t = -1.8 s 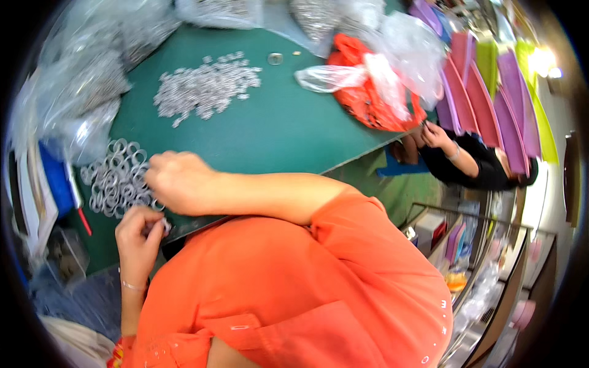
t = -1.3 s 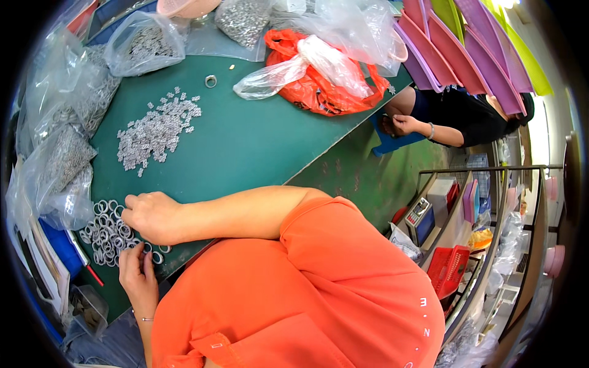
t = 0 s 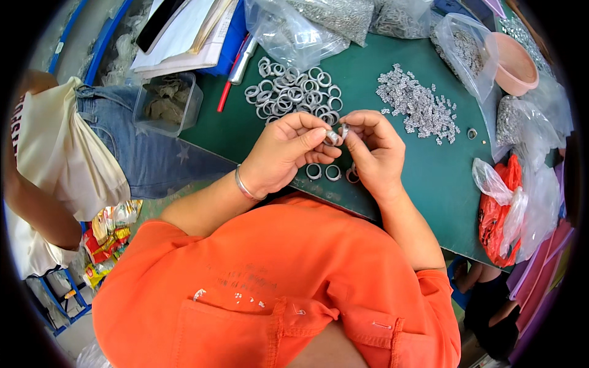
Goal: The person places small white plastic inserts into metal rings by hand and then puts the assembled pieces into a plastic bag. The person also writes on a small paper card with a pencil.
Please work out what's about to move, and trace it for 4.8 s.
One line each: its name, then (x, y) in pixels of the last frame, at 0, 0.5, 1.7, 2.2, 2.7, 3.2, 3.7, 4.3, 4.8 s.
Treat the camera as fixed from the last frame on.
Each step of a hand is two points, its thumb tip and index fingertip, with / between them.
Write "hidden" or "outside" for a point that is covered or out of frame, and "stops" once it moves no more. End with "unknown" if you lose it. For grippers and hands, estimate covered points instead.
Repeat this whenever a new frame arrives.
silver metal ring: (332, 138) (315, 176) stops
silver metal ring: (343, 131) (349, 163) hidden hidden hidden hidden hidden hidden hidden
silver metal ring: hidden hidden hidden (316, 138) (315, 156) (327, 160) hidden hidden hidden
silver metal ring: hidden hidden hidden hidden hidden (326, 125) (355, 151) hidden hidden
silver metal ring: hidden hidden hidden hidden hidden hidden hidden (340, 135) (339, 148)
left hand: (316, 130)/(326, 129) (318, 174)/(316, 169) (329, 162)/(335, 156) (309, 145)/(313, 132) (314, 159)/(309, 153) (317, 149)/(316, 142) (328, 162)/(331, 156) (331, 145)/(333, 141) (321, 119)/(321, 114)
right hand: (346, 133)/(348, 119) (359, 154)/(350, 143) (366, 145)/(360, 140) (359, 146)/(353, 140) (354, 120)/(349, 116) (339, 130)/(335, 127) (363, 146)/(366, 142) (374, 131)/(364, 124) (347, 91)/(347, 84)

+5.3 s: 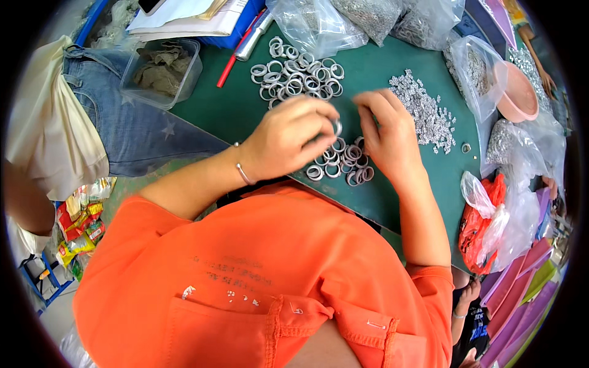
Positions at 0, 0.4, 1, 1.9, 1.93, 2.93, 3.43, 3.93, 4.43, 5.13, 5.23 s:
silver metal ring: hidden hidden (311, 84) (335, 146) (335, 146) hidden hidden hidden hidden hidden hidden
silver metal ring: hidden hidden (328, 91) (374, 156) (374, 156) hidden hidden hidden hidden hidden hidden
silver metal ring: hidden hidden hidden hidden hidden hidden hidden hidden (346, 72) (349, 94) (355, 100)
left hand: (328, 138)/(326, 132) (320, 145)/(323, 139) (308, 79)/(312, 74) (331, 138)/(337, 134) (330, 134)/(336, 130) (307, 111)/(309, 103) (326, 118)/(330, 112) (328, 109)/(329, 102) (323, 114)/(327, 108) (316, 89)/(322, 82) (319, 97)/(325, 93)
right hand: (364, 111)/(358, 102) (356, 90)/(356, 81) (333, 88)/(333, 82) (382, 155)/(377, 146) (382, 156)/(376, 147) (337, 100)/(340, 92) (351, 97)/(346, 88) (350, 89)/(345, 82) (356, 82)/(356, 75) (347, 91)/(346, 87) (347, 95)/(344, 89)

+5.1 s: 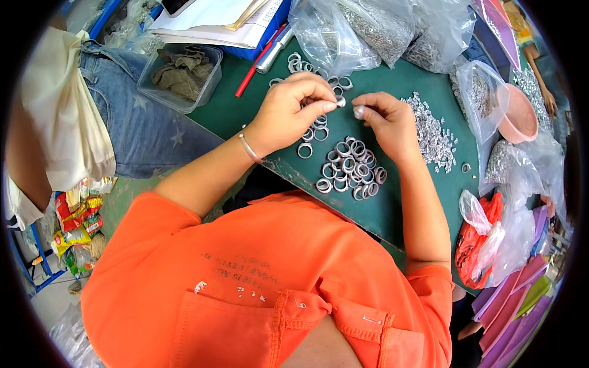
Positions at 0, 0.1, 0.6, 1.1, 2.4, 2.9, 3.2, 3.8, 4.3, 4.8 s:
silver metal ring: (341, 102) (345, 112) (374, 165) (373, 172) hidden hidden hidden hidden hidden hidden
silver metal ring: (359, 112) (365, 119) (381, 166) (379, 173) hidden hidden hidden hidden hidden hidden
silver metal ring: hidden hidden hidden hidden (305, 133) (329, 135) (314, 153) (324, 137) (336, 151) (342, 151)
silver metal ring: hidden hidden hidden hidden (323, 120) (361, 136) (364, 157) hidden hidden hidden
silver metal ring: hidden hidden hidden hidden hidden hidden hidden (344, 126) (358, 134) (368, 138)
left hand: (329, 107)/(334, 101) (332, 115)/(337, 111) (306, 127)/(305, 123) (306, 159)/(300, 148) (303, 143)/(303, 135) (320, 143)/(323, 135) (311, 164)/(308, 154) (320, 139)/(320, 128) (329, 150)/(333, 144) (334, 150)/(339, 144)
right hand: (357, 110)/(356, 106) (357, 114)/(355, 108) (380, 164)/(375, 155) (372, 167)/(368, 161) (328, 129)/(329, 119) (366, 144)/(364, 139) (369, 164)/(373, 157) (347, 124)/(343, 120) (360, 132)/(354, 123) (367, 134)/(360, 129)

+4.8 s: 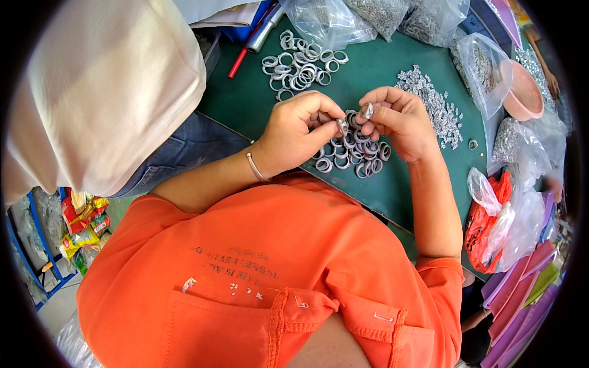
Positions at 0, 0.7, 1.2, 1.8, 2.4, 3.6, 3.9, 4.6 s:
silver metal ring-sizing rod: (266, 29) (266, 29) (266, 29) (264, 41) (279, 46) (290, 41) (289, 31) (290, 27)
silver metal ring: (342, 126) (345, 129) (313, 112) (254, 69) (280, 71) hidden hidden (293, 49)
silver metal ring: (368, 111) (362, 129) hidden hidden hidden hidden hidden hidden
left hand: (334, 125)/(338, 118) (334, 129)/(338, 122) (313, 118)/(313, 108) (254, 73)/(255, 60) (282, 74)/(282, 64) (279, 74)/(279, 64) (284, 71)/(287, 64) (292, 55)/(293, 49)
right hand: (367, 107)/(360, 102) (365, 123)/(363, 114) (355, 89)/(347, 85) (266, 45)/(272, 28) (280, 36)/(287, 23) (285, 17)/(275, 4) (279, 7)/outside (270, 12)/(255, 4)

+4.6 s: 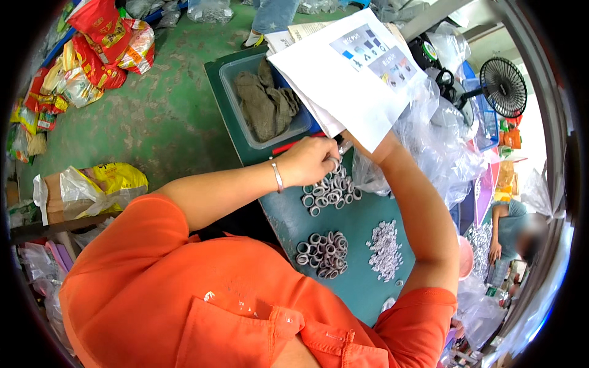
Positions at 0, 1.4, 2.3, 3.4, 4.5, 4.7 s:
silver metal ring: (333, 163) hidden (315, 224) stops
left hand: (329, 166)/(332, 162) (320, 169)/(329, 165) (310, 219)/(316, 220) (308, 226)/(311, 224) stops
right hand: (341, 123)/(337, 106) (357, 161)/(354, 148) (362, 226)/(364, 222) (328, 243)/(332, 241) stops

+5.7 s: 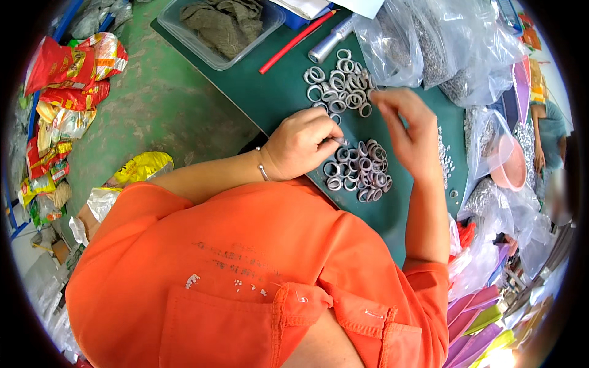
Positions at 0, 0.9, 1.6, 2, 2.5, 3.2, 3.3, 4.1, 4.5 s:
silver metal ring: hidden (370, 132) (365, 112) (365, 128) (354, 144) hidden hidden hidden hidden
silver metal ring: (335, 119) (340, 120) (339, 116) (350, 125) (334, 154) hidden hidden hidden hidden
silver metal ring: hidden hidden hidden hidden (319, 109) (342, 108) (342, 109) hidden hidden
silver metal ring: hidden hidden hidden hidden hidden hidden hidden (361, 100) (361, 115)
left hand: (339, 140)/(336, 137) (329, 127)/(338, 121) (330, 125)/(338, 103) (340, 136)/(350, 108) (330, 151)/(332, 145) (338, 105)/(336, 102) (339, 107)/(337, 105) (323, 114)/(321, 107) (314, 108)/(314, 100)
right hand: (382, 107)/(376, 97) (371, 129)/(370, 123) (365, 109)/(363, 96) (364, 124)/(355, 124) (362, 144)/(357, 137) (364, 113)/(368, 107) stops

